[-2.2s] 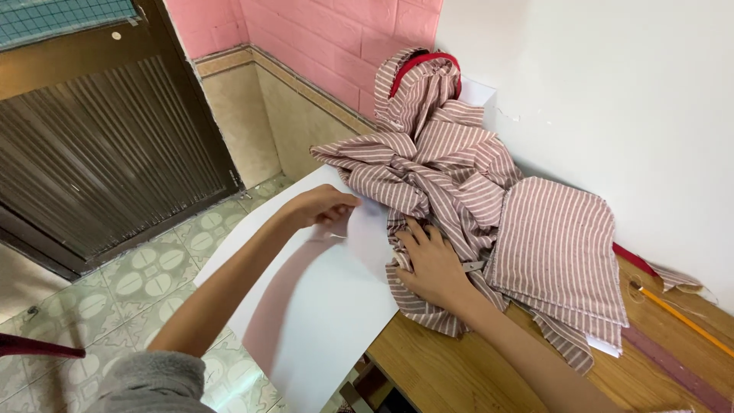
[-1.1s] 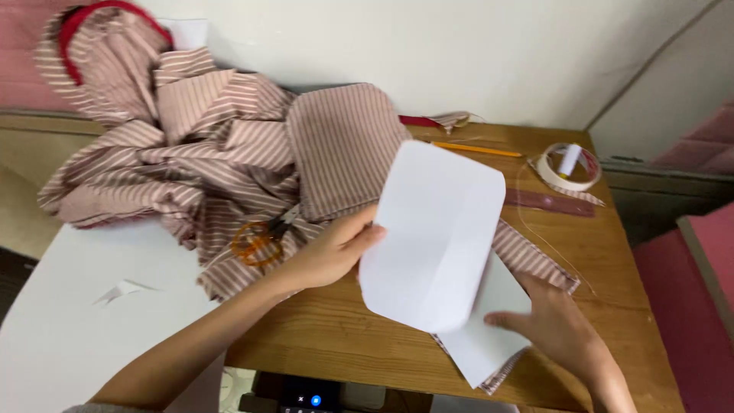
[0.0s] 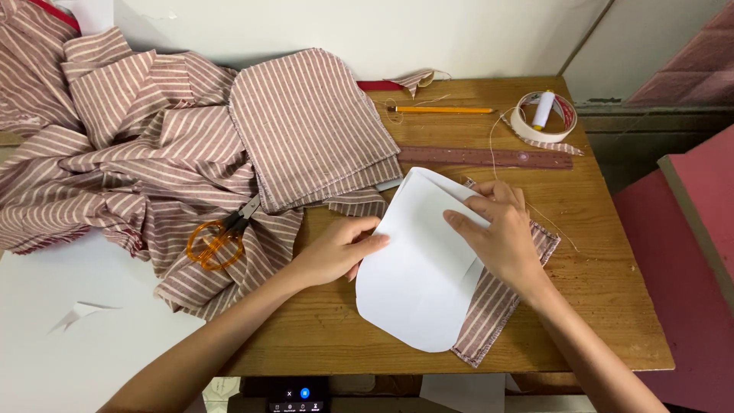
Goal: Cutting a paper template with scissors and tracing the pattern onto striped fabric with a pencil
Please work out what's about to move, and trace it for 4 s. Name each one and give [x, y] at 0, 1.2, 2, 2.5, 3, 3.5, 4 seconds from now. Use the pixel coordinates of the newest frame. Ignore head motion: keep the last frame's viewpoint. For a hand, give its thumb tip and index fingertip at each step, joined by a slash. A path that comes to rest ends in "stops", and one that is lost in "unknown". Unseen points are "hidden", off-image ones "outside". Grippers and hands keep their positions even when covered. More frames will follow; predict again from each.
white rounded paper template: [411, 275] [395, 286] [366, 291] [343, 302] [306, 308] [360, 307] [354, 308]
small white rectangular paper: [438, 235] [412, 251] [379, 254] [360, 271] [325, 279] [376, 285] [369, 288]
rectangular striped fabric piece: [497, 301] [497, 301] [497, 301] [497, 301] [496, 267] [563, 248] [563, 248]
orange pencil: [445, 110] [445, 110] [470, 106] [489, 299] [600, 279] [486, 338] [470, 345]
left hand: [379, 237]/[388, 240] [368, 260]/[363, 270] [338, 265]/[334, 279] [310, 280]/[317, 281] [270, 284]/[281, 287] [328, 291]/[318, 240] [228, 265]/[287, 238]
right hand: [452, 217]/[461, 219] [483, 195]/[485, 181] [510, 113]/[514, 113] [464, 283]/[483, 272] [565, 259]/[578, 255] [452, 309]/[476, 308] [432, 301]/[440, 312]

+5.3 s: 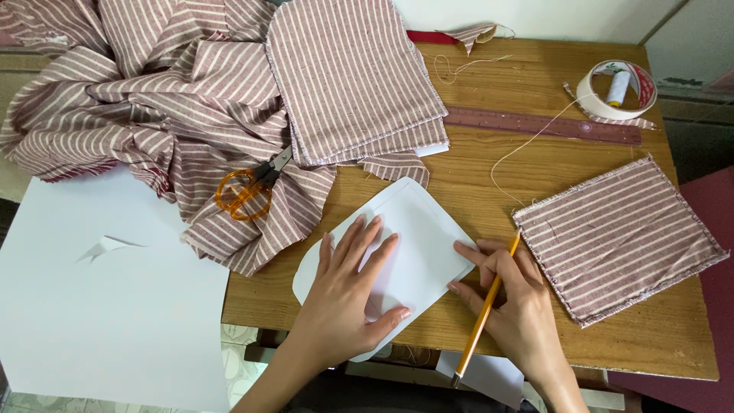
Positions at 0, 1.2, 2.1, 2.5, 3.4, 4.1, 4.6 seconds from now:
white rounded paper template: [384, 266] [400, 276] [391, 281] [397, 274] stops
small white rectangular paper: [411, 247] [431, 266] [424, 271] [427, 263] stops
orange pencil: [486, 310] [509, 323] [513, 333] [521, 324] [565, 201] [556, 209] [554, 213]
left hand: [410, 309]/[397, 239] [402, 333]/[426, 251] [473, 305]/[470, 252] [470, 298]/[472, 251] stops
right hand: [454, 287]/[488, 292] [475, 303]/[508, 300] [484, 298]/[517, 306] [487, 293]/[512, 295] [486, 179]/[492, 211] [475, 185]/[487, 214] [473, 188]/[488, 216]

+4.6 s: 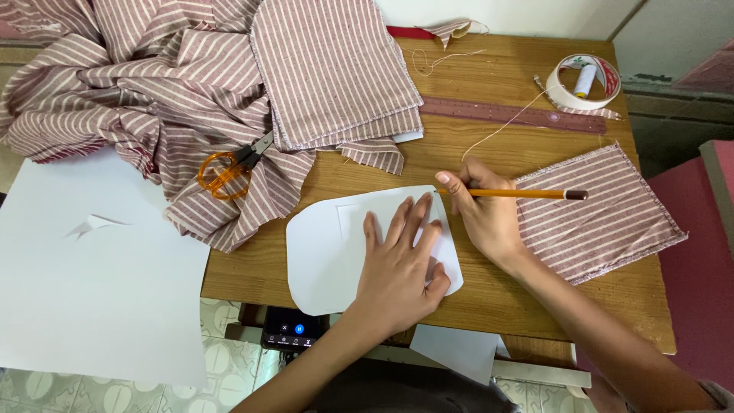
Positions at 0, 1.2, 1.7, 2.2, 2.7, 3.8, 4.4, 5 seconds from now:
orange pencil: [512, 193] [524, 252] [532, 278] [582, 245] [418, 137] [399, 161] [408, 153] [452, 142]
left hand: [438, 270]/[439, 232] [436, 271]/[432, 232] [435, 272]/[430, 230] [433, 271]/[430, 231] [426, 262]/[429, 233] [429, 261]/[424, 237] [428, 262]/[428, 229] [426, 261]/[429, 225]
right hand: [438, 170]/[453, 197] [446, 230]/[466, 255] [451, 261]/[478, 286] [472, 228]/[488, 255] [354, 151]/[372, 158] [344, 179]/[362, 190] [360, 179]/[373, 185] [395, 172]/[411, 179]

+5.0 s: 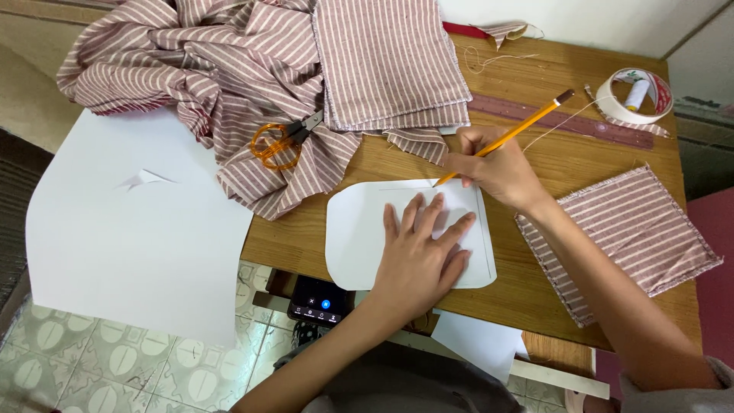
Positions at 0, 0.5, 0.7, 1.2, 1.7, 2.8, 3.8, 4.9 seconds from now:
orange pencil: [505, 139] [554, 139] [558, 141] [541, 159] [499, 162] [490, 278] stops
left hand: [464, 252]/[470, 217] [465, 253]/[470, 219] [466, 254]/[471, 219] [465, 254]/[473, 220] [468, 254]/[470, 223] [411, 246]/[415, 212] stops
right hand: [442, 163]/[458, 170] [484, 162]/[503, 171] [490, 163]/[507, 170] [485, 135]/[489, 155] [451, 133]/[443, 158] [454, 243]/[460, 235] [457, 244]/[466, 235] [459, 241]/[467, 234]

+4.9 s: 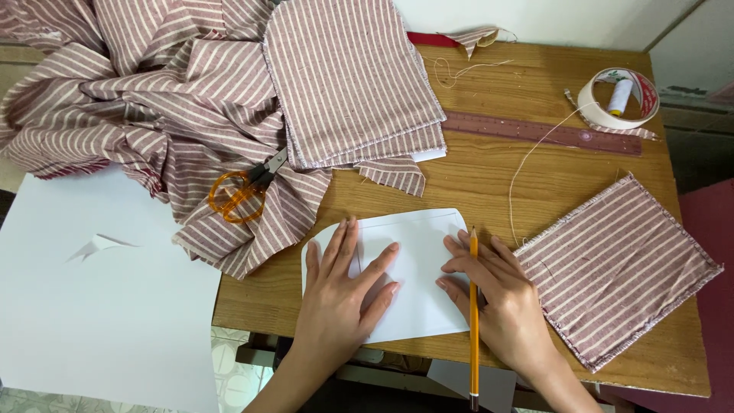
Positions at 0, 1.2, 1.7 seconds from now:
orange pencil: [474, 319] [471, 318] [613, 347]
left hand: [395, 285]/[395, 247] [407, 292]/[422, 264] [389, 326]/[436, 279]
right hand: [442, 283]/[449, 274] [439, 283]/[447, 271] [566, 283]/[497, 276]

